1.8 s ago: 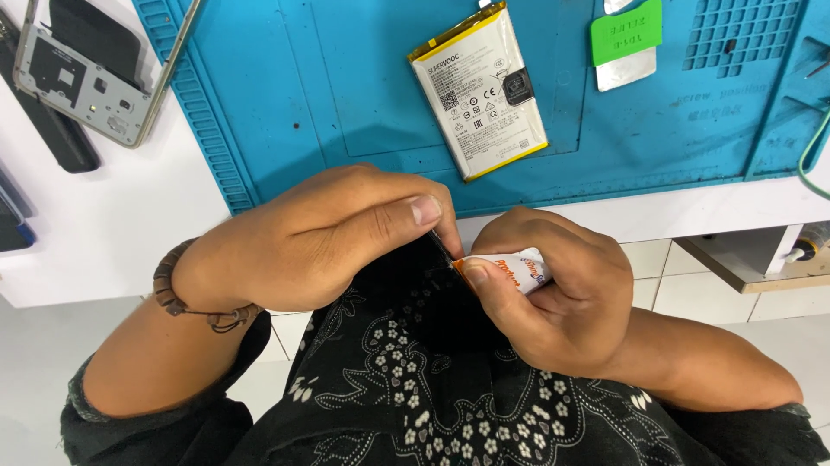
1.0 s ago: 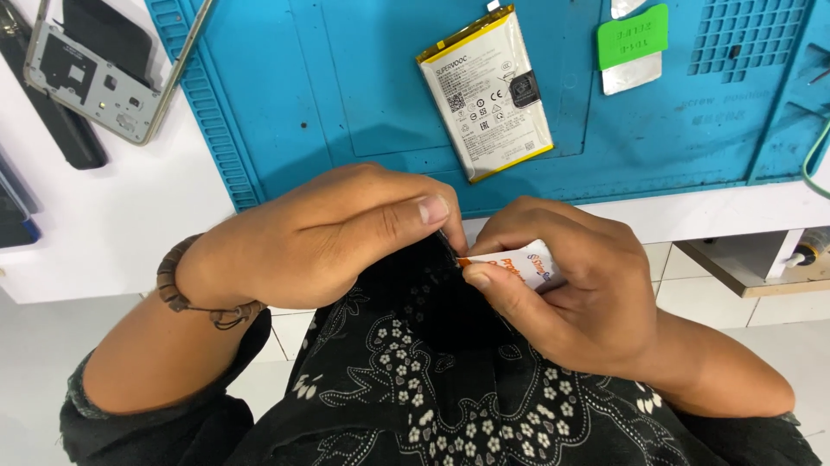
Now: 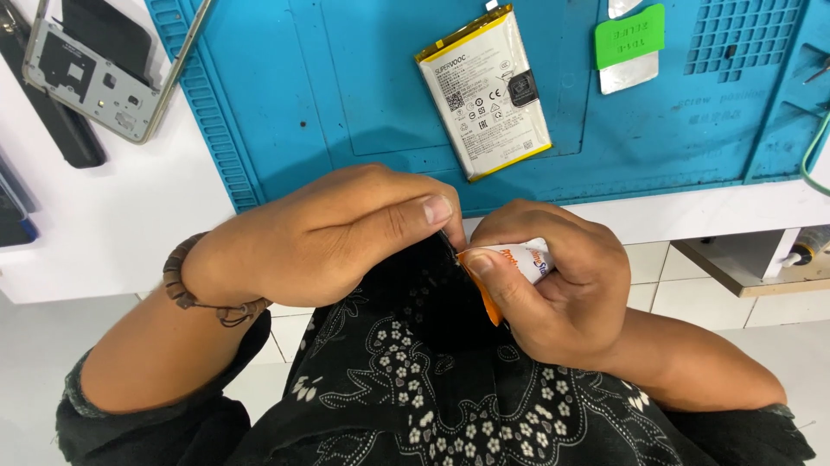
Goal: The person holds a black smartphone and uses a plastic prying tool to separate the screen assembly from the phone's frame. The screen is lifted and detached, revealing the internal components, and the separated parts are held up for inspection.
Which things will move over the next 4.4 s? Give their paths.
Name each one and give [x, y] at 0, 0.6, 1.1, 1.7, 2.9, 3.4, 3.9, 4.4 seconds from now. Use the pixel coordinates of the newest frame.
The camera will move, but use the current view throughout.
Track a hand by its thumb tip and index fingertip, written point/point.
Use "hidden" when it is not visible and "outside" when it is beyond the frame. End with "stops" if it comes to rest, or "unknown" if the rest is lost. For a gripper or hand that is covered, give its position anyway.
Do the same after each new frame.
black smartphone frame: [446, 243] [464, 264] [433, 239] [475, 192] [536, 125] [512, 105] [508, 101] [536, 186]
phone screen assembly: [428, 291] [438, 303] [413, 263] [478, 203] hidden hidden hidden hidden
white and orange plastic card: [511, 268] [526, 262] [626, 242] [722, 175] [735, 205] [774, 160] [794, 139] outside
left hand: [445, 205]/[460, 258] [464, 222]/[413, 270] [327, 174]/[406, 195] [278, 233]/[410, 207] [496, 249]/[505, 177] [483, 211]/[498, 136] [469, 202]/[490, 131] [467, 287]/[506, 222]
right hand: [475, 251]/[480, 258] [497, 237]/[490, 240] [609, 224]/[593, 225] [626, 178]/[689, 147] [667, 182]/[693, 163] [688, 130]/[718, 93] [695, 137]/[748, 118] outside

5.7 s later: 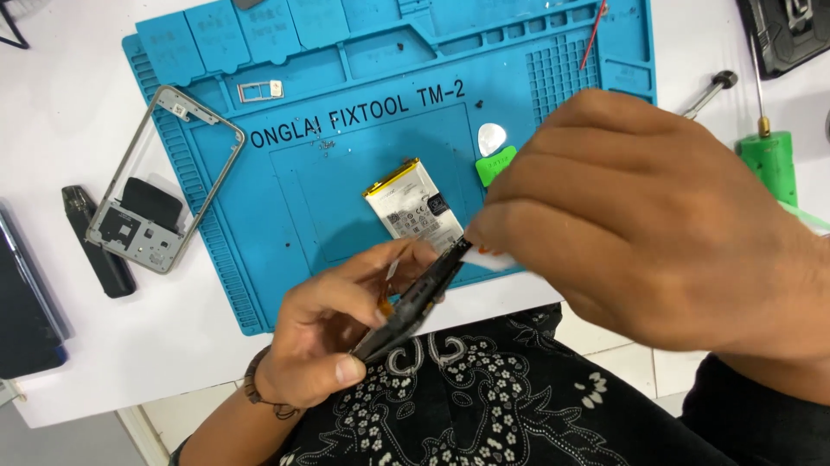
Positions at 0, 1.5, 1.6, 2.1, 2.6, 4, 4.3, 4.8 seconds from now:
black smartphone frame: [412, 300] [418, 344] [423, 344] [429, 341] [426, 343] [418, 335] [416, 335] [396, 328]
phone screen assembly: [420, 307] [421, 352] [425, 350] [430, 348] [427, 349] [419, 342] [417, 343] [395, 333]
white and orange plastic card: [490, 258] [467, 273] [472, 274] [491, 295] [494, 308] [490, 363] [492, 369] [487, 378]
left hand: [362, 361]/[379, 331] [355, 310]/[414, 280] [356, 302]/[422, 283] [364, 306]/[431, 289] [362, 316]/[425, 289] [360, 308]/[414, 286] [357, 308]/[412, 288] [318, 309]/[377, 281]
right hand: [506, 224]/[488, 229] [449, 281]/[476, 289] [453, 282]/[487, 294] [466, 292]/[471, 307] [472, 309]/[476, 316] [476, 357]/[475, 359] [475, 365]/[474, 368] [473, 372]/[482, 377]

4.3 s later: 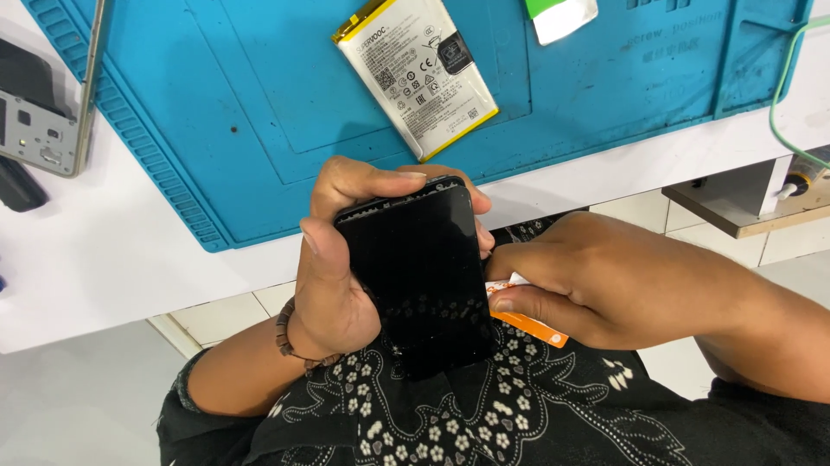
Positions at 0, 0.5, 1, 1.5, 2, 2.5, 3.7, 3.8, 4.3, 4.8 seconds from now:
black smartphone frame: [418, 269] [382, 259] [260, 192] [210, 119] [124, 158] [64, 250] [277, 71] [232, 34] hidden hidden
phone screen assembly: [419, 281] [381, 267] [256, 203] [226, 181] [224, 168] [251, 399] [297, 189] [282, 168] [89, 61] [185, 257]
white and orange plastic card: [525, 306] [516, 316] [499, 244] [491, 240] [484, 218] [499, 288] [460, 127] [457, 99] hidden hidden
left hand: [311, 228]/[409, 191] [237, 231]/[345, 180] [32, 243]/[142, 103] [25, 278]/[113, 114] [13, 278]/[43, 60] unknown
right hand: [502, 302]/[499, 303] [499, 310]/[509, 313] [477, 238]/[486, 237] [463, 244]/[486, 204] [484, 201]/[484, 180] [481, 265]/[490, 261] [518, 115]/[518, 120] [517, 65]/[517, 85] unknown

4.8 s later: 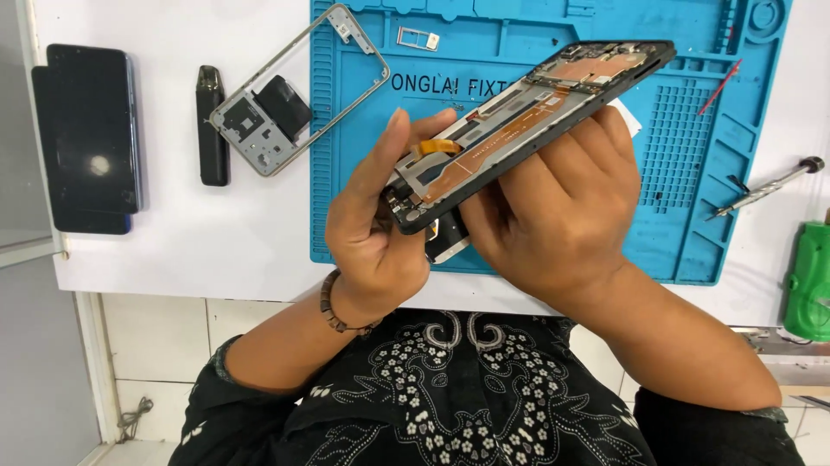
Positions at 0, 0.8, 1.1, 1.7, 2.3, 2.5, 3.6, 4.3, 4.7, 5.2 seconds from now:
black smartphone frame: [532, 129] [526, 107] [524, 111] [452, 91] [462, 102] [463, 119] [469, 112] [441, 100] [373, 69] [378, 26]
phone screen assembly: [451, 236] [465, 212] [472, 202] [496, 145] [563, 143] [571, 147] [594, 143] [616, 139] [682, 81] [709, 58]
left hand: [416, 183]/[402, 122] [423, 186]/[427, 133] [425, 187]/[428, 136] [387, 172]/[379, 137] [408, 180]/[384, 174] [410, 180]/[398, 158] [418, 180]/[395, 171] [401, 176]/[379, 161] [371, 157]/[343, 131] [395, 130]/[358, 66]
right hand: [476, 147]/[506, 181] [477, 144]/[492, 158] [508, 147]/[516, 164] [559, 163]/[651, 97] [543, 174]/[561, 135] [558, 182]/[561, 133] [582, 174]/[583, 137] [605, 168]/[609, 115] [690, 141]/[669, 105] outside

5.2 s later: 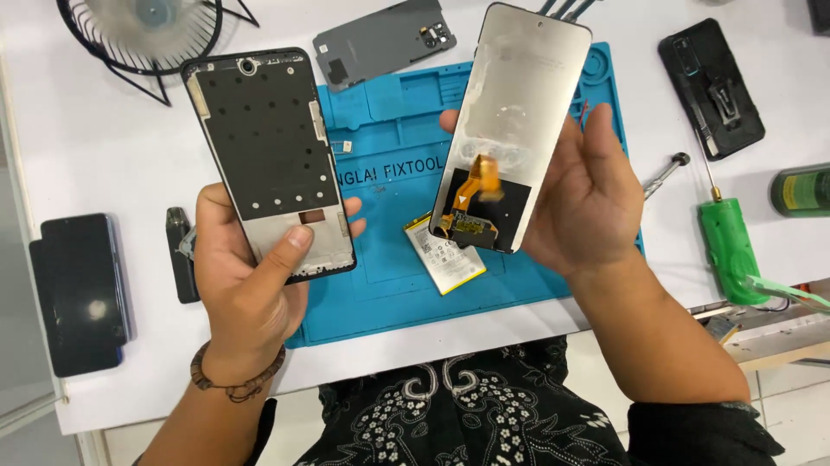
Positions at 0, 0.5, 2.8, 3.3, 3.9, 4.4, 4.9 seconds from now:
black smartphone frame: [272, 166] [285, 148] [333, 178] [333, 177] [301, 186] [326, 183] [338, 189]
phone screen assembly: [514, 127] [550, 52] hidden hidden [631, 106] [583, 109] [577, 104]
left hand: [301, 231]/[266, 193] [232, 187]/[272, 173] [354, 237]/[295, 156] [350, 237]/[298, 154] [266, 217]/[304, 146] [268, 191]/[340, 156] [299, 198]/[360, 161]
right hand: [603, 109]/[490, 82] [622, 40]/[495, 18] unknown

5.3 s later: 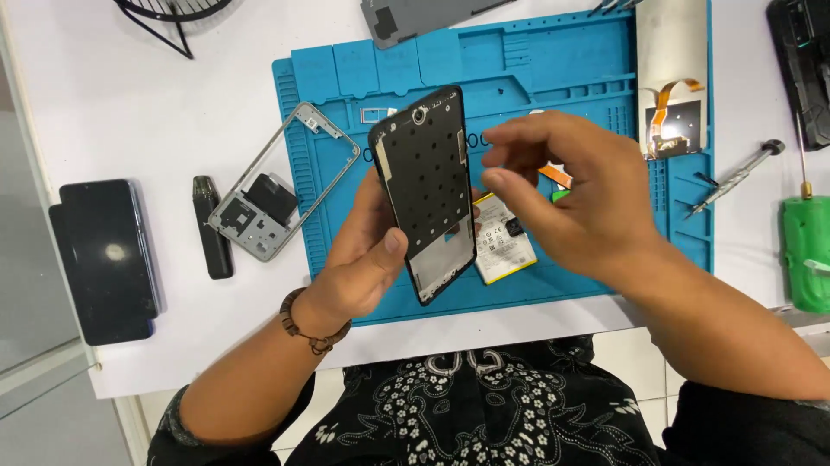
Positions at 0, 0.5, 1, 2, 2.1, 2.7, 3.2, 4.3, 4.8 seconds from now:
left hand: [399, 231]/[417, 152] [423, 250]/[433, 165] [400, 217]/[422, 151] [388, 213]/[419, 143] [382, 213]/[411, 138] [393, 225]/[407, 143] [407, 232]/[423, 145] [429, 234]/[424, 150] [424, 235]/[416, 148]
right hand: [495, 166]/[494, 135] [478, 155]/[480, 163] [484, 158]/[487, 169] [724, 10]/[719, 21] [744, 7]/[726, 24] [566, 58]/[565, 55] [558, 63]/[569, 43] [544, 81]/[552, 90] [718, 54]/[701, 30]

